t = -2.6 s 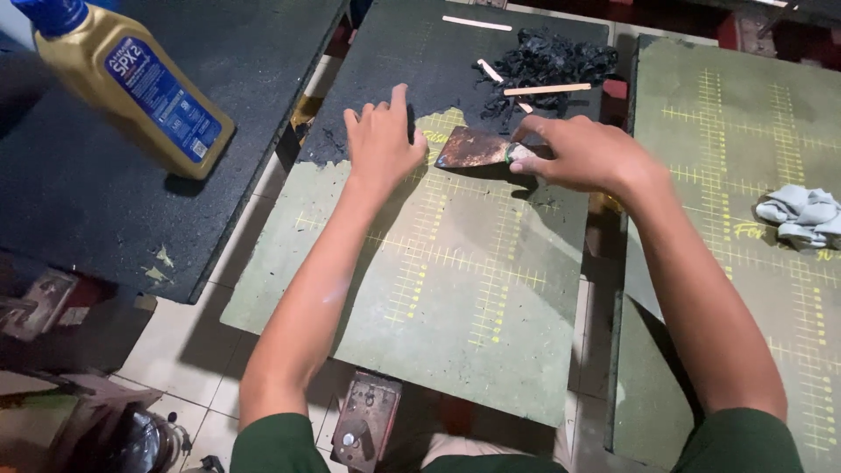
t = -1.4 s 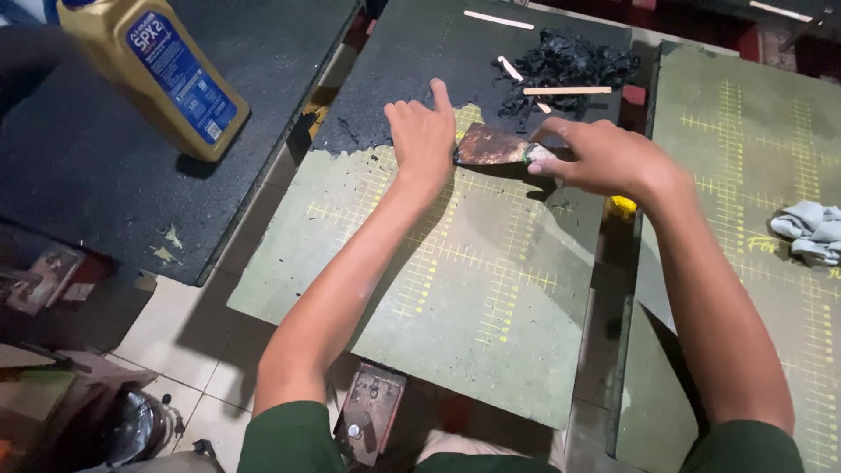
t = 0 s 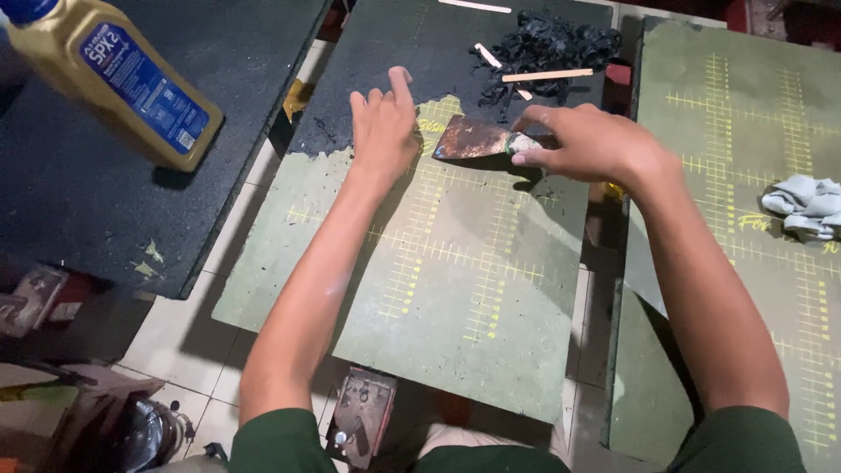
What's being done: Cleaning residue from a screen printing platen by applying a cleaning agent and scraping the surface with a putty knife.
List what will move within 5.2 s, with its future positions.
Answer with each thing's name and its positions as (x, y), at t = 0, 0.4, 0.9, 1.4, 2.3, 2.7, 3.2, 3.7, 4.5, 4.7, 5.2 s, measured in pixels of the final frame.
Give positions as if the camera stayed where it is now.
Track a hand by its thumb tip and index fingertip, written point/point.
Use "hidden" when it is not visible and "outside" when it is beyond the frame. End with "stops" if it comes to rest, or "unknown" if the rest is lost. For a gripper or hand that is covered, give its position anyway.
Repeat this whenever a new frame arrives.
rusty putty knife: (488, 142) (492, 143) (502, 144) (580, 119) (619, 112) (613, 120) (591, 134) (604, 146) (594, 139) (592, 143) (601, 144)
left hand: (389, 130)/(410, 88) (392, 125)/(390, 77) (412, 119)/(376, 81) (392, 123)/(397, 77) (379, 87)/(360, 86) (413, 122)/(396, 113) (395, 127)/(400, 100) (394, 120)/(383, 76) (417, 122)/(398, 90) (406, 118)/(400, 82) (395, 114)/(391, 81)
right hand: (516, 158)/(521, 124) (518, 159)/(522, 129) (530, 156)/(531, 134) (611, 130)/(619, 109) (651, 127)/(664, 92) (648, 140)/(656, 98) (630, 151)/(635, 112) (649, 164)/(641, 116) (630, 157)/(630, 109) (629, 161)/(631, 114) (639, 163)/(642, 112)

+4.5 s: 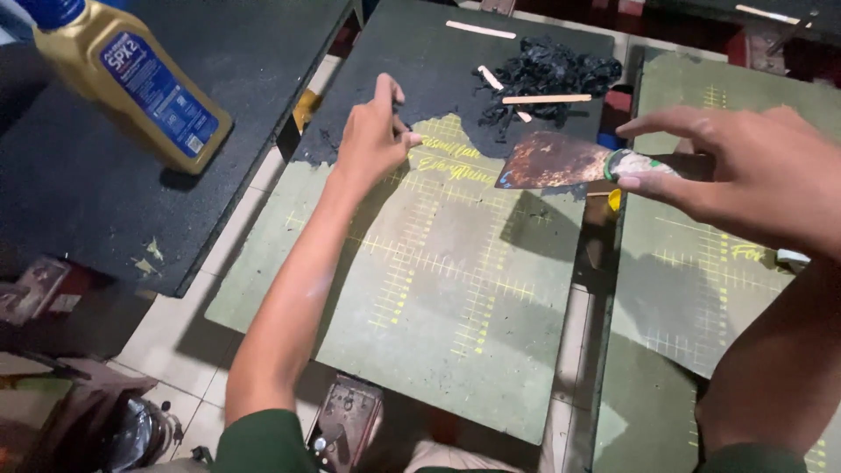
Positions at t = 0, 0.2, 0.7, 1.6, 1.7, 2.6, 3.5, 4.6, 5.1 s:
rusty putty knife: (585, 163) (583, 167) (591, 168) (591, 158) (588, 157) (585, 160) (578, 161) (462, 252) (467, 250)
left hand: (418, 138)/(400, 107) (407, 134)/(403, 100) (398, 129)/(395, 98) (374, 75)/(392, 99) (392, 84)/(410, 98) (388, 81)/(379, 112) (417, 119)/(434, 103) (549, 110)/(572, 89) (542, 84)/(560, 63)
right hand: (617, 182)/(621, 136) (616, 186)/(622, 141) (626, 189)/(632, 140) (622, 175)/(629, 131) (619, 175)/(622, 132) (615, 176)/(616, 130) (607, 178)/(609, 137) (493, 289)/(497, 256) (495, 284)/(496, 260)

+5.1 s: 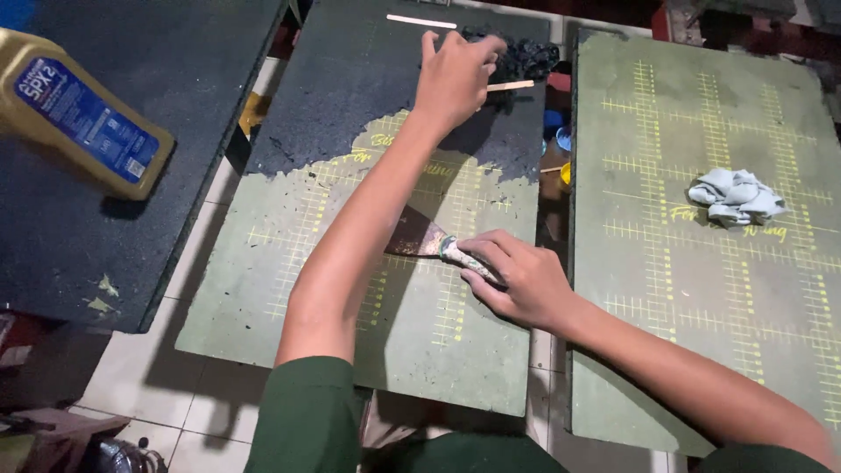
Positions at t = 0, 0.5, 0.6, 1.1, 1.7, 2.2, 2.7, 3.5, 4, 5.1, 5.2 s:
rusty putty knife: (434, 243) (432, 240) (430, 241) (429, 236) (426, 235) (427, 227) (393, 170) (373, 156) (389, 155) (375, 152) (371, 154)
left hand: (485, 72)/(499, 50) (504, 68)/(491, 78) (501, 75)/(490, 81) (361, 136)/(354, 127) (351, 137)/(341, 142) (356, 140)/(339, 134) (343, 131)/(339, 134) (320, 97)/(331, 107) (350, 138)/(339, 137) (346, 129)/(337, 137) (346, 128)/(337, 137)
right hand: (464, 272)/(462, 248) (465, 271)/(464, 243) (464, 271)/(461, 244) (466, 268)/(468, 237) (463, 268)/(463, 235) (465, 259)/(456, 231) (423, 198)/(421, 175) (396, 179)/(397, 163) (420, 168)/(421, 158) (403, 167)/(399, 156) (399, 170)/(393, 160)

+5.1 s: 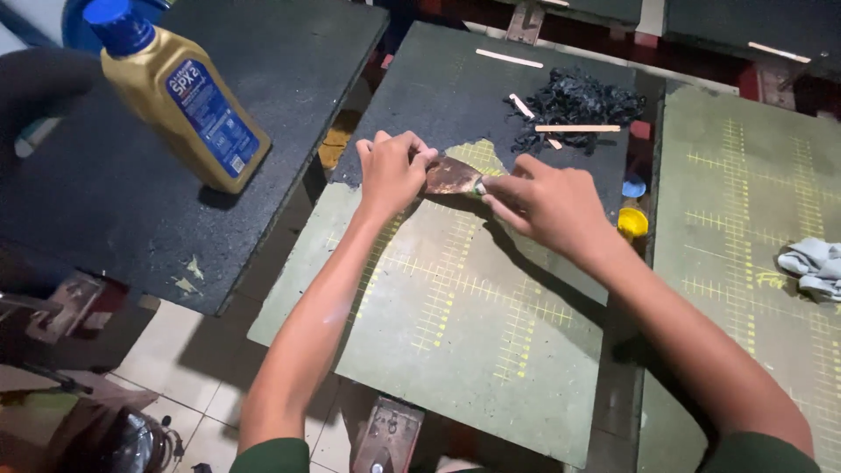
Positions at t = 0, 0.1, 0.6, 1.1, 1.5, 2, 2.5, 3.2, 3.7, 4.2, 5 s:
rusty putty knife: (465, 181) (461, 183) (462, 184) (477, 186) (463, 183) (462, 189) (458, 186) (459, 184) (456, 185) (456, 199) (451, 195)
right hand: (491, 200)/(487, 188) (487, 202)/(481, 191) (492, 202)/(491, 191) (508, 192)/(505, 184) (492, 201)/(492, 190) (487, 210)/(487, 198) (484, 210)/(482, 199) (485, 205)/(487, 198) (477, 210)/(475, 200) (478, 229)/(478, 215) (457, 223)/(465, 207)

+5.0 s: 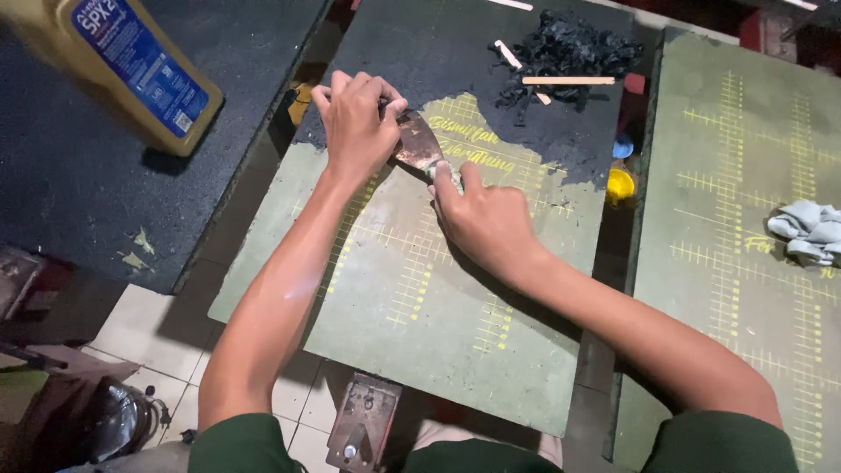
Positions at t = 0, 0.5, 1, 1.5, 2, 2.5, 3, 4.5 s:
left hand: (400, 99)/(395, 109) (398, 98)/(393, 105) (402, 100)/(393, 104) (406, 100)/(399, 107) (403, 101)/(387, 62) (391, 102)/(405, 88) (375, 99)/(372, 68) (382, 131)/(399, 119)

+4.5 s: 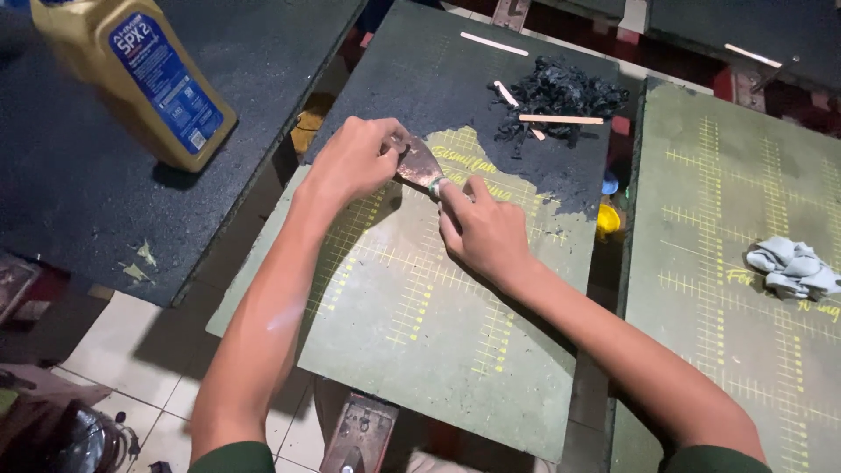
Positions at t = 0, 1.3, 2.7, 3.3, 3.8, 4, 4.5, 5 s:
rusty putty knife: (427, 176) (421, 172) (414, 161) (472, 141) (469, 186) (468, 184) (473, 185) (485, 183)
left hand: (390, 156)/(405, 146) (383, 143)/(399, 139) (373, 131)/(388, 104) (381, 130)/(368, 81) (391, 148)/(383, 138) (389, 143)/(380, 139) (390, 138)/(390, 134) (392, 124)/(388, 110)
right hand: (446, 212)/(445, 197) (435, 206)/(440, 195) (427, 199)/(434, 186) (502, 181)/(500, 148) (504, 210)/(497, 185) (504, 208)/(496, 183) (512, 210)/(504, 181) (512, 204)/(515, 179)

